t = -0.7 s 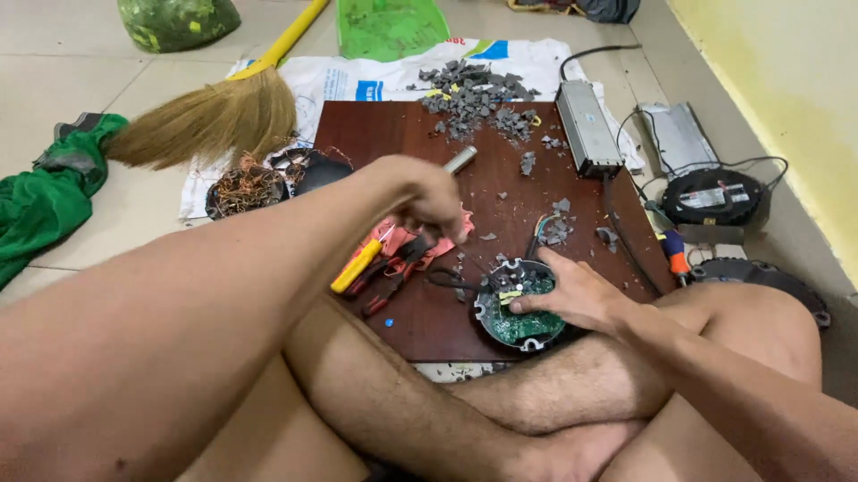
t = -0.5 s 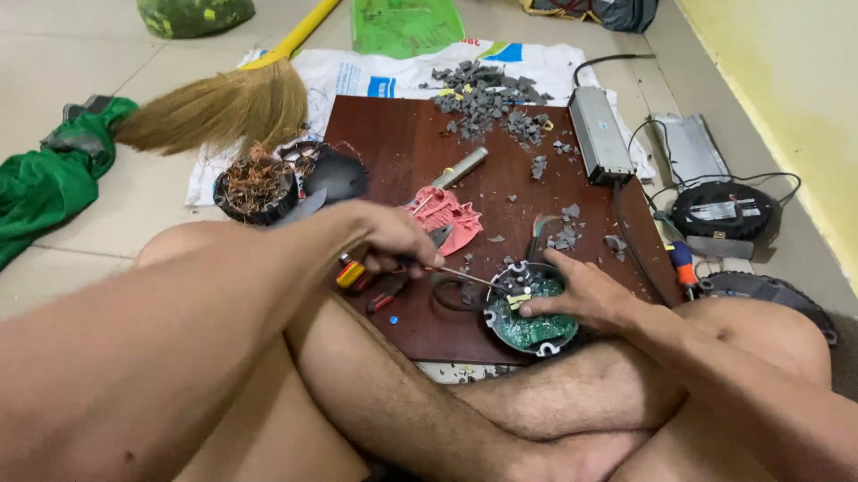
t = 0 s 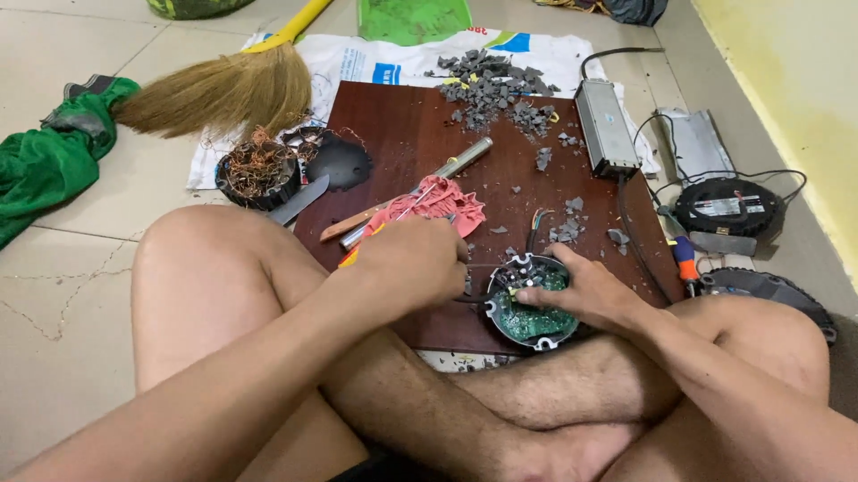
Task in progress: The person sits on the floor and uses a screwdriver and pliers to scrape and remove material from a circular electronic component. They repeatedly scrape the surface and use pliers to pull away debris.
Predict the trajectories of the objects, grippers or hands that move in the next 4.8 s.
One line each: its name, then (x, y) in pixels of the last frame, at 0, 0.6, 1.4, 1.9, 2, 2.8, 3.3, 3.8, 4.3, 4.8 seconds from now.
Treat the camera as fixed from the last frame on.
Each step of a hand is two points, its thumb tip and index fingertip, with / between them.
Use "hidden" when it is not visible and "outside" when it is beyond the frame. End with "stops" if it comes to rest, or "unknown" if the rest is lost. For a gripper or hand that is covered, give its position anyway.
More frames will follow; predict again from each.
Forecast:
round black housing with green circuit board: (532, 303) (530, 299) (533, 295) (537, 293) (540, 291) (517, 294) (527, 294) (508, 294) (501, 299) (500, 293)
blue-handled screwdriver: (469, 264) (449, 259) (428, 254) (431, 256) (433, 254) (443, 240) (434, 246) (470, 226) (457, 269) (479, 248)
left hand: (455, 271)/(459, 277) (485, 255)/(486, 241) (428, 247)/(426, 252) (430, 247)/(424, 246) (433, 246)/(426, 244) (422, 218)/(403, 219) (427, 230)/(402, 238) (443, 180)/(442, 189) (443, 217)/(437, 230) (474, 209)/(462, 210)
right hand: (521, 288)/(540, 258) (510, 296)/(534, 267) (512, 297)/(532, 259) (521, 286)/(540, 253) (518, 292)/(538, 255) (545, 246)/(539, 250) (543, 245)/(539, 248) (545, 252)/(539, 262) (546, 262)/(541, 274) (540, 257)/(533, 270)

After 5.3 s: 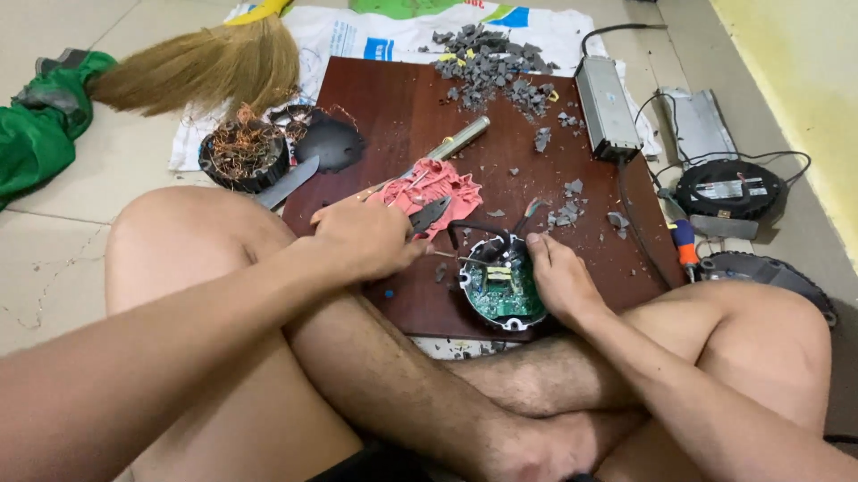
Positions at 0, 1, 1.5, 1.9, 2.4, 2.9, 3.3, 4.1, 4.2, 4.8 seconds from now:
round black housing with green circuit board: (504, 283) (503, 284) (502, 290) (504, 284) (505, 285) (534, 258) (543, 256) (502, 241) (509, 246) (516, 252)
blue-handled screwdriver: (437, 253) (474, 235) (439, 244) (432, 246) (440, 235) (507, 254) (497, 265) (480, 284) (489, 287) (505, 284)
left hand: (422, 242)/(394, 252) (452, 224)/(434, 223) (431, 235)/(405, 252) (422, 235)/(396, 236) (427, 230)/(403, 231) (483, 266)/(478, 268) (503, 274)/(500, 283) (467, 298)/(478, 289) (481, 301)/(488, 293) (480, 310)/(485, 311)
right hand: (534, 234)/(529, 237) (552, 233)/(538, 256) (540, 229)/(527, 252) (533, 226)/(527, 250) (544, 228)/(534, 250) (571, 227)/(565, 244) (572, 226)/(572, 249) (558, 226)/(552, 243) (574, 221)/(559, 241) (565, 237)/(548, 236)

